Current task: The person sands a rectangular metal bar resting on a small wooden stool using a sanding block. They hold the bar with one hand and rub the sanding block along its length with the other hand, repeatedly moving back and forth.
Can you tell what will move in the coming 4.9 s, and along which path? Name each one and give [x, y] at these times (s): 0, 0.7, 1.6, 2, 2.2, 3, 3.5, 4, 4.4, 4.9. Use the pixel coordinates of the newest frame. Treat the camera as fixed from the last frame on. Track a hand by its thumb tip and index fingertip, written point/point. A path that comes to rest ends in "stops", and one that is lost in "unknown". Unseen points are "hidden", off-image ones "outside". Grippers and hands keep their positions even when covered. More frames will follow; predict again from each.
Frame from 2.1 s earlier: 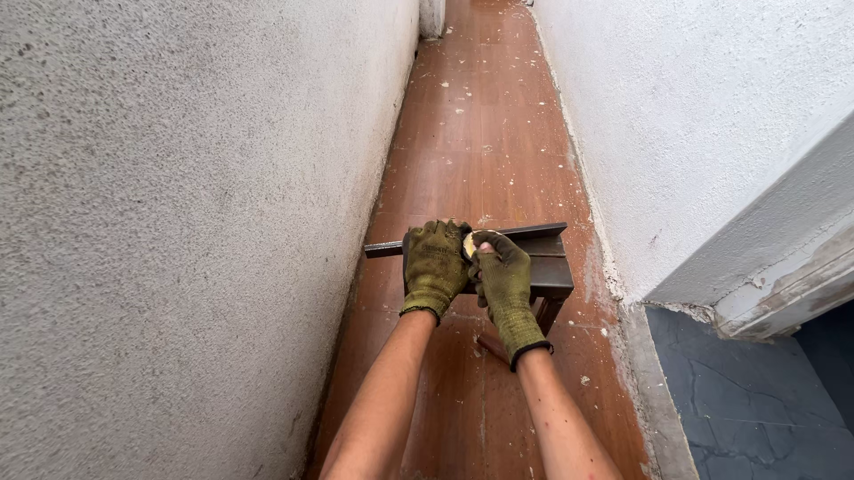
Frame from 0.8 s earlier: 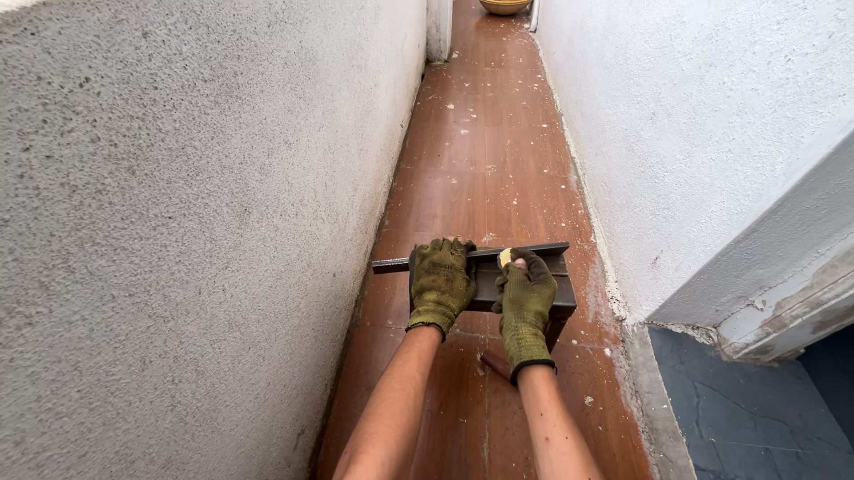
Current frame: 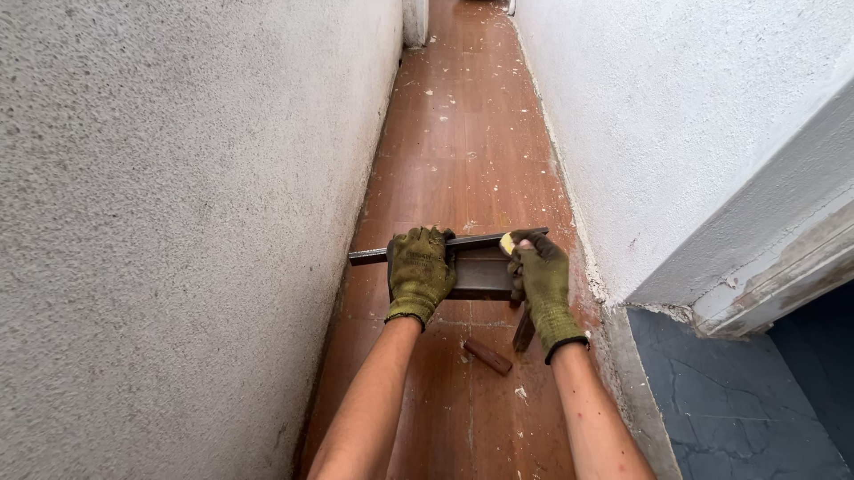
round yellow sanding disc: [510, 244] [483, 248] [535, 234] [541, 235] [524, 241] [510, 248] [497, 245] [505, 246] [535, 239] [507, 244]
right hand: [523, 244]/[514, 241] [494, 248]/[487, 245] [545, 237]/[536, 236] [545, 239]/[536, 235] [533, 239]/[522, 235] [521, 246]/[513, 245] [508, 244]/[498, 240] [515, 242]/[507, 240] [546, 230]/[536, 232] [516, 238]/[508, 236]

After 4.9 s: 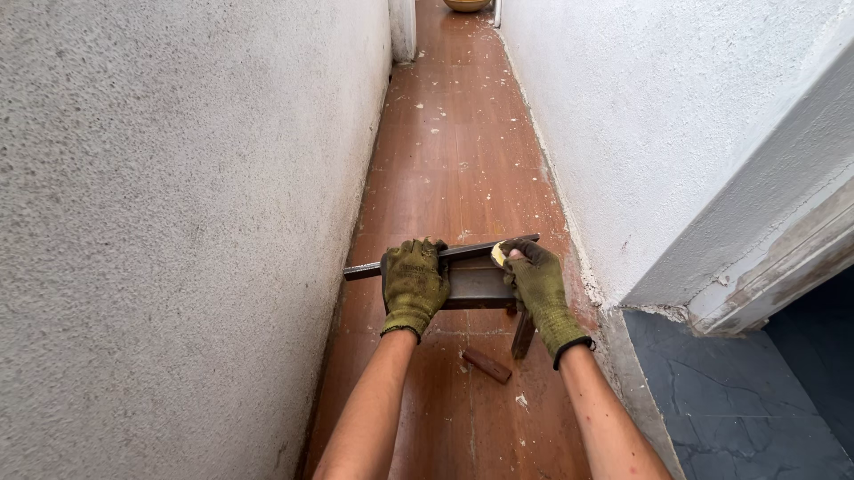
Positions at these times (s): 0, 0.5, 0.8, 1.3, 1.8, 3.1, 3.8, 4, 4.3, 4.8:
round yellow sanding disc: [502, 255] [478, 257] [490, 254] [522, 244] [505, 249] [521, 253] [484, 254] [483, 253] [483, 254] [508, 253]
left hand: [440, 263]/[440, 246] [440, 269]/[439, 248] [442, 269]/[444, 246] [442, 263]/[442, 247] [441, 266]/[437, 248] [441, 265]/[442, 248] [446, 268]/[441, 254] [427, 283]/[430, 255] [416, 279]/[431, 261] [416, 275]/[428, 262]
right hand: [510, 248]/[502, 246] [491, 257]/[482, 260] [504, 256]/[495, 254] [530, 240]/[518, 239] [514, 251]/[506, 245] [528, 242]/[520, 243] [490, 251]/[483, 247] [491, 249]/[483, 246] [490, 251]/[483, 248] [508, 249]/[503, 245]

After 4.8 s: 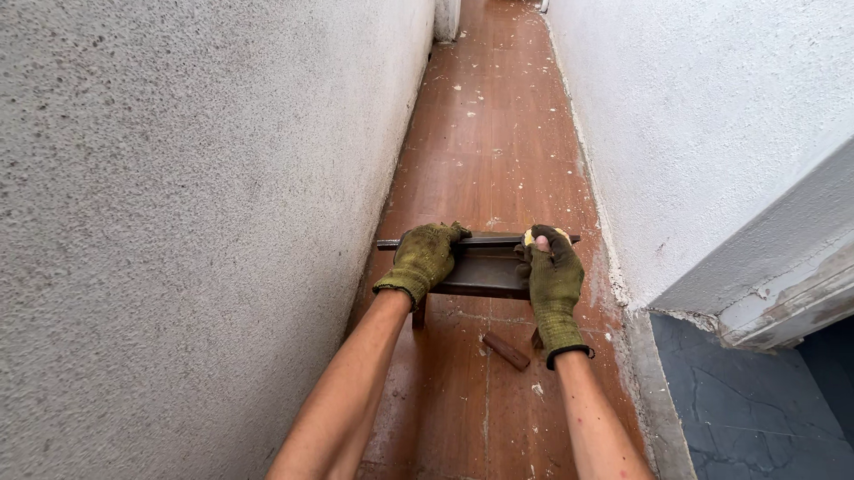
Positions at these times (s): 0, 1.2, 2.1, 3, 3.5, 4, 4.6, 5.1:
long dark metal bar: [478, 241] [490, 243] [493, 246] [492, 245] [490, 245] [493, 246] [495, 241] [499, 247]
round yellow sanding disc: [536, 240] [493, 254] [530, 254] [516, 253] [521, 255] [505, 254] [509, 256] [514, 267]
left hand: [441, 254]/[454, 242] [438, 253]/[447, 218] [438, 258]/[447, 231] [438, 255]/[447, 228] [433, 255]/[445, 225] [432, 258]/[445, 229] stops
right hand: [538, 235]/[532, 232] [493, 252]/[486, 249] [535, 256]/[526, 250] [522, 256]/[516, 251] [527, 260]/[518, 255] [506, 256]/[502, 248] [512, 260]/[504, 259] [516, 263]/[509, 256]

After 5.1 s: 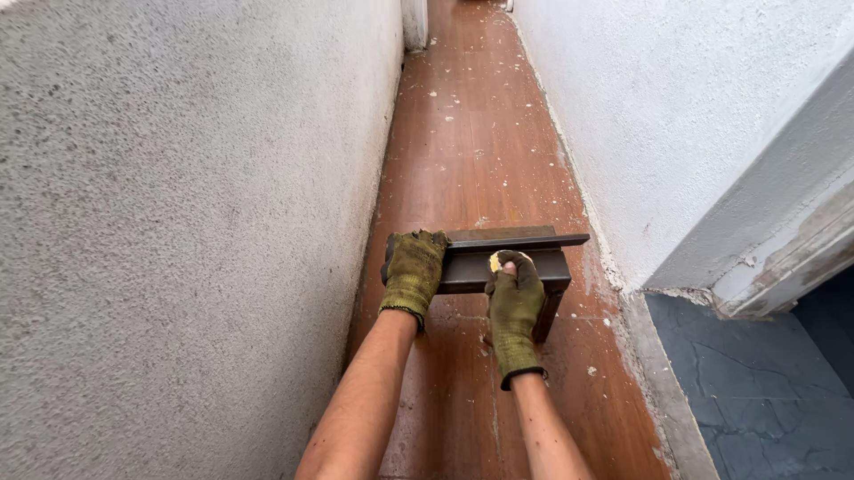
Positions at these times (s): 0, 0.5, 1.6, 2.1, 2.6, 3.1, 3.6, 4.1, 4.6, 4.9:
round yellow sanding disc: [504, 263] [481, 253] [506, 253] [488, 253] [500, 248] [544, 245] [543, 254] [509, 216] [555, 203] [452, 210]
right hand: [506, 258]/[498, 252] [485, 246]/[475, 243] [507, 251]/[498, 248] [491, 253]/[482, 254] [504, 252]/[495, 249] [549, 249]/[538, 245] [544, 252]/[536, 250] [486, 228]/[496, 201] [530, 216]/[544, 195] [429, 222]/[438, 207]

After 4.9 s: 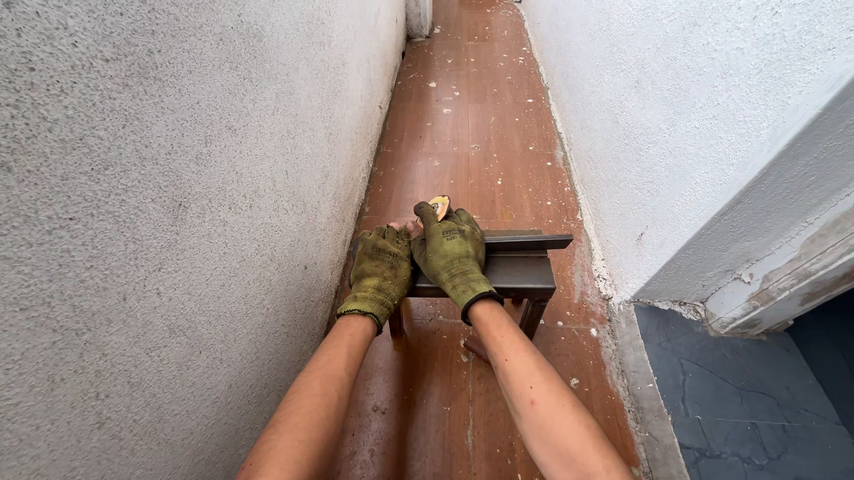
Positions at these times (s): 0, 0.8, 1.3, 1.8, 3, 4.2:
long dark metal bar: [470, 244] [455, 238] [421, 258] [442, 270] [434, 251] [432, 251]
round yellow sanding disc: [436, 209] [518, 207] [535, 294] [523, 342] [532, 251] [527, 251]
left hand: [404, 247]/[405, 232] [430, 251]/[406, 235] [491, 287]/[448, 250] [477, 298]/[451, 277] [445, 268]/[424, 258] [443, 264]/[426, 253]
right hand: [412, 221]/[421, 205] [500, 247]/[506, 226] [512, 320]/[515, 300] [485, 358]/[496, 337] [536, 258]/[531, 246] [544, 234]/[532, 251]

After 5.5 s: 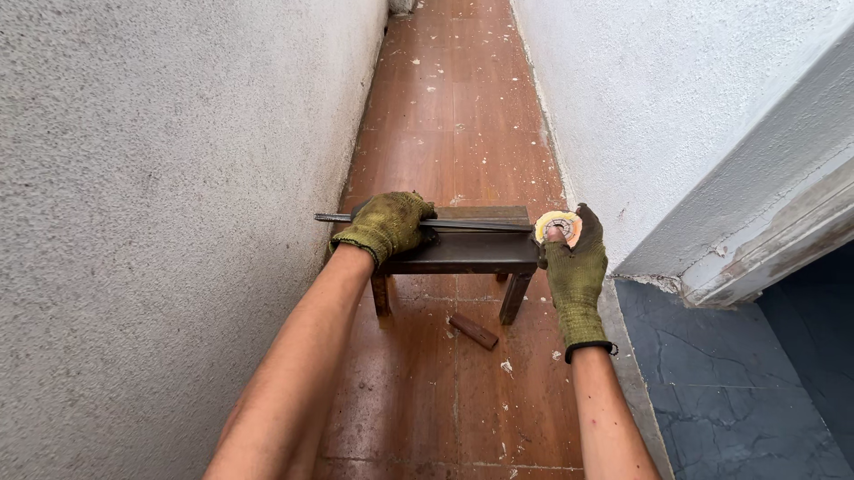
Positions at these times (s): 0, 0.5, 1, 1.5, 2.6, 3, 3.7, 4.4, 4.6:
round yellow sanding disc: [558, 229] [544, 220] [528, 215] [516, 215] [521, 209] [511, 211] [515, 215] [508, 219] [495, 221]
left hand: [429, 235]/[430, 217] [433, 226]/[448, 212] [461, 227]/[443, 213] stops
right hand: [552, 228]/[581, 208] [545, 201]/[560, 184] [536, 203]/[537, 197] [530, 203]/[529, 198] [533, 202]/[527, 195] [524, 206]/[517, 199] [526, 206]/[521, 196] [518, 211]/[511, 207] [510, 210]/[501, 206]

